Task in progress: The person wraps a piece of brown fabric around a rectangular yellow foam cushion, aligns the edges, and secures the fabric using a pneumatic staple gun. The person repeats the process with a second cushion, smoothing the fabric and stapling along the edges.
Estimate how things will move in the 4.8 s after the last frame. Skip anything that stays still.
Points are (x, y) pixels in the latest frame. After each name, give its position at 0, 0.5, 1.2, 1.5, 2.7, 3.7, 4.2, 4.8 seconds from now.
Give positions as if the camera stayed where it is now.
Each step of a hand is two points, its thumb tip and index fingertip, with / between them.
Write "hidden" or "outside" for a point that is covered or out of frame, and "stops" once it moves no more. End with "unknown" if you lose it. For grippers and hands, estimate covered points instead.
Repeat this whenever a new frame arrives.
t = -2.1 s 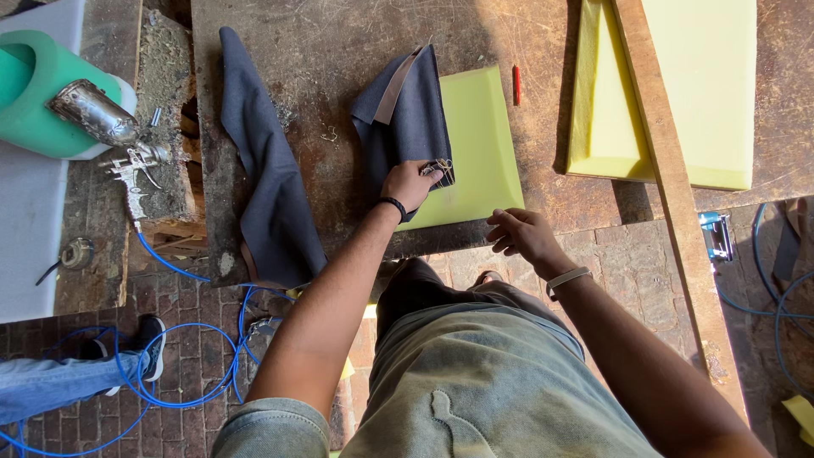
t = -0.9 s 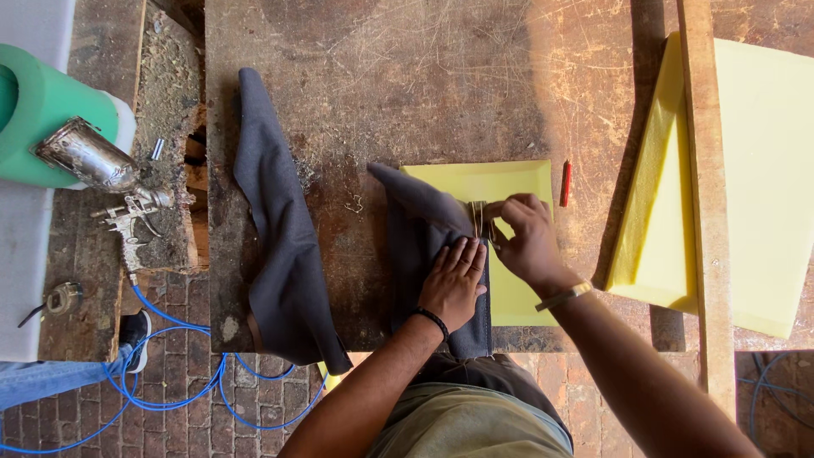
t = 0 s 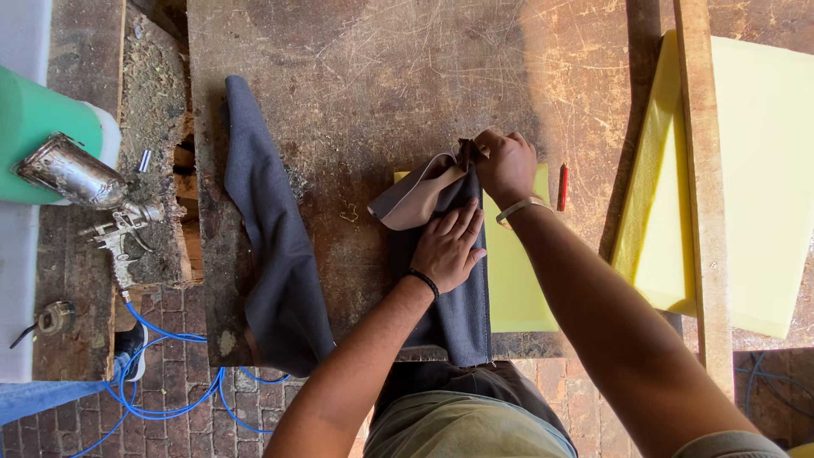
brown fabric cover with gold stripe and dark grey backing: (439, 254) (437, 246) (433, 241) (441, 244) (480, 239) (481, 241) (477, 239) (473, 247)
left hand: (484, 252)/(479, 210) (415, 234)/(383, 206) (405, 302)/(402, 307) (481, 327)/(473, 319) (401, 228)/(395, 234) (386, 181)/(383, 194) (383, 191)/(371, 203) (373, 280)/(363, 285)
right hand: (474, 152)/(477, 146) (480, 189)/(485, 182) (447, 283)/(444, 265) (478, 274)/(470, 260) (460, 249)/(488, 200) (457, 219)/(481, 173) (455, 220)/(474, 177) (433, 302)/(451, 250)

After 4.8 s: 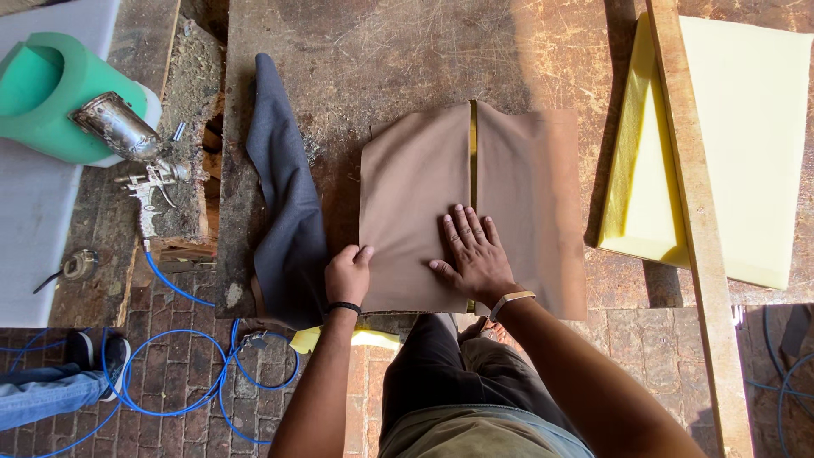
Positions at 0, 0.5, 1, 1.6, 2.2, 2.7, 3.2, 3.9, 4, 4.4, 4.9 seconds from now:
blue pneumatic staple gun: hidden (731, 310) (731, 310) (731, 310) (731, 310) (731, 310) (722, 311) outside outside (667, 264) (645, 192)
stack of large yellow foam cushions: (706, 150) (706, 150) (706, 150) (763, 126) (803, 58) stops
long wooden slat: (689, 153) (689, 153) (685, 220) (742, 167) outside stops
left hand: (375, 248)/(366, 257) (401, 236)/(388, 214) (538, 218)/(542, 178) (702, 267)/(708, 215) outside (680, 319)/(685, 313) (703, 311)/(709, 309) (749, 431)/(751, 406) (741, 439)/(753, 404) (540, 324)/(530, 296) (473, 287)/(471, 256)
right hand: (431, 258)/(449, 212) (466, 266)/(498, 223) (624, 294)/(669, 279) outside (762, 457)/(757, 452) (724, 424)/(730, 425) (720, 413)/(730, 416) outside outside (651, 299)/(669, 262) (626, 226)/(651, 199)

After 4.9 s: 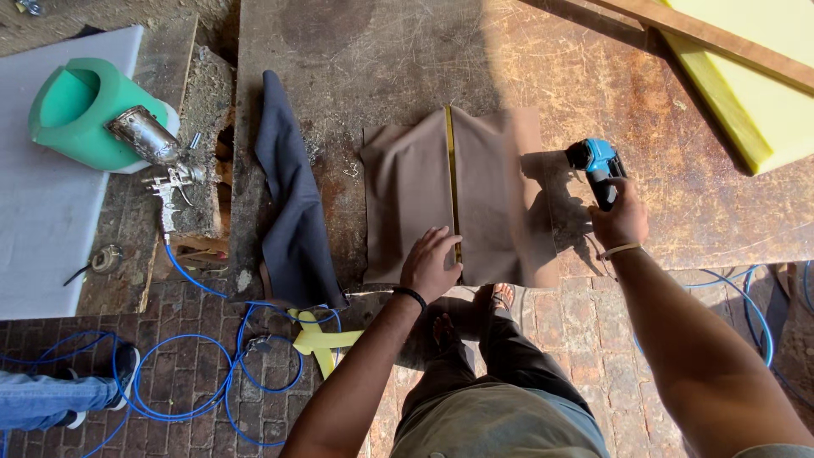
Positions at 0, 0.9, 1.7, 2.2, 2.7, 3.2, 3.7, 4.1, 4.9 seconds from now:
brown fabric cover with gold stripe and dark grey backing: (454, 200) (456, 198) (398, 161) (373, 177) (374, 189) (356, 201) (364, 202) (391, 154) (375, 163)
small yellow foam cushion with orange-brown backing: hidden hidden hidden (399, 212) (401, 184) (392, 191) (387, 195) (400, 177) (397, 183)
blue pneumatic staple gun: (600, 172) (601, 185) (601, 185) (601, 185) (601, 185) (601, 185) (601, 185) (599, 183) (445, 90)
red pen: hidden hidden hidden hidden (424, 157) (424, 157) (422, 117) (411, 53) (411, 53)
left hand: (458, 265)/(455, 237) (424, 210)/(381, 203) (392, 97)/(383, 77) (359, 112)/(368, 96) (377, 123)/(380, 68) (358, 126)/(359, 71) (373, 137)/(369, 87) (402, 109)/(417, 61) (387, 114)/(399, 60)
right hand: (590, 205)/(609, 180) (476, 222)/(504, 182) (405, 76)/(405, 94) (395, 83)/(377, 95) (479, 154)/(484, 154) (509, 191)/(514, 180) (419, 130)/(427, 127) (567, 205)/(609, 185) (434, 112)/(441, 107)

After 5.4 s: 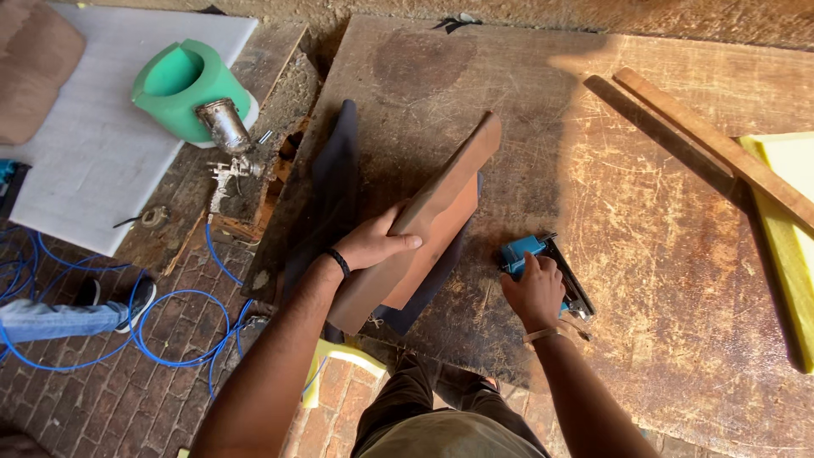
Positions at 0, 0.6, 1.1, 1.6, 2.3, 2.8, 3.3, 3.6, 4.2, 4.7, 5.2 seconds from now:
brown fabric cover with gold stripe and dark grey backing: (417, 223) (454, 226) (455, 209) (419, 203) (423, 203) (447, 217) (446, 227) (446, 216) (430, 199) (436, 196) (423, 200)
blue pneumatic staple gun: (544, 271) (527, 285) (527, 285) (543, 274) (443, 283) (516, 295) (516, 295) (516, 295) (518, 283) (482, 209) (450, 246)
left hand: (419, 241)/(408, 198) (414, 230)/(441, 214) (416, 274)/(401, 234) (367, 282)/(365, 235) (370, 291)/(361, 252) (425, 268)/(426, 208) (478, 201)/(479, 156) (452, 209)/(444, 165) (416, 212)/(425, 157) (418, 213)/(426, 156) (425, 197)/(421, 154)
right hand: (496, 271)/(522, 250) (455, 259)/(439, 256) (445, 247)/(433, 250) (522, 283)/(553, 258) (447, 305)/(458, 303) (479, 213)/(450, 226) (467, 199)/(462, 200) (471, 195)/(457, 200) (499, 290)/(525, 271) (470, 218)/(477, 202) (439, 254)/(452, 243)

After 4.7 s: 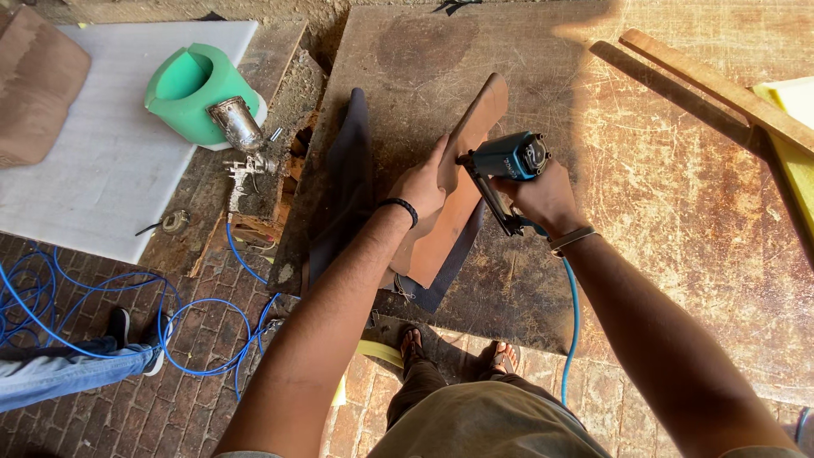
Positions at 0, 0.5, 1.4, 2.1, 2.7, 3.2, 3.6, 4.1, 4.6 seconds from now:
brown fabric cover with gold stripe and dark grey backing: (455, 172) (443, 176) (516, 230) (424, 213) (453, 241) (440, 234) (422, 242) stops
small yellow foam cushion with orange-brown backing: (448, 223) (448, 220) hidden (452, 226) (450, 249) (448, 268) (451, 246) (453, 245) (450, 254)
blue pneumatic staple gun: (506, 174) (476, 216) (584, 259) (584, 259) (584, 259) (584, 259) (585, 254) (555, 236) (509, 180)
left hand: (438, 190)/(442, 132) (445, 173)/(437, 131) (536, 254)/(515, 202) (431, 201)/(431, 153) (450, 155)/(468, 152) (472, 179)/(469, 132) (454, 177)/(471, 138) stops
right hand: (493, 187)/(499, 171) (466, 225)/(476, 215) (552, 226)/(520, 237) (476, 252)/(473, 222) (509, 134)/(489, 143) (508, 148)/(487, 149) (510, 239)/(528, 236) (536, 235)/(546, 218) (501, 186)/(509, 184)

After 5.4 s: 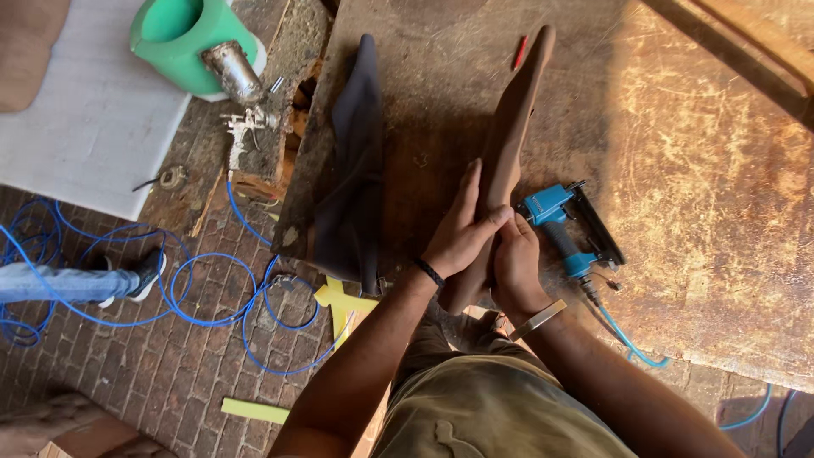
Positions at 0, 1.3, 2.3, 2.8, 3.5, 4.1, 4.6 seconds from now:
brown fabric cover with gold stripe and dark grey backing: (502, 172) (454, 148) (487, 167) (503, 172) (484, 167) (489, 179) (463, 171)
small yellow foam cushion with orange-brown backing: hidden (467, 167) hidden hidden hidden hidden (482, 183)
left hand: (499, 211)/(472, 164) (436, 231)/(424, 201) (488, 198)/(457, 151) (498, 172)/(488, 138) (481, 164)/(467, 136) (499, 163)/(495, 109) (467, 156)/(470, 95)
right hand: (506, 210)/(484, 217) (551, 237)/(570, 209) (527, 192)/(522, 194) (541, 130)/(519, 129) (513, 131)/(496, 136) (519, 140)/(498, 143) (528, 244)/(546, 222)

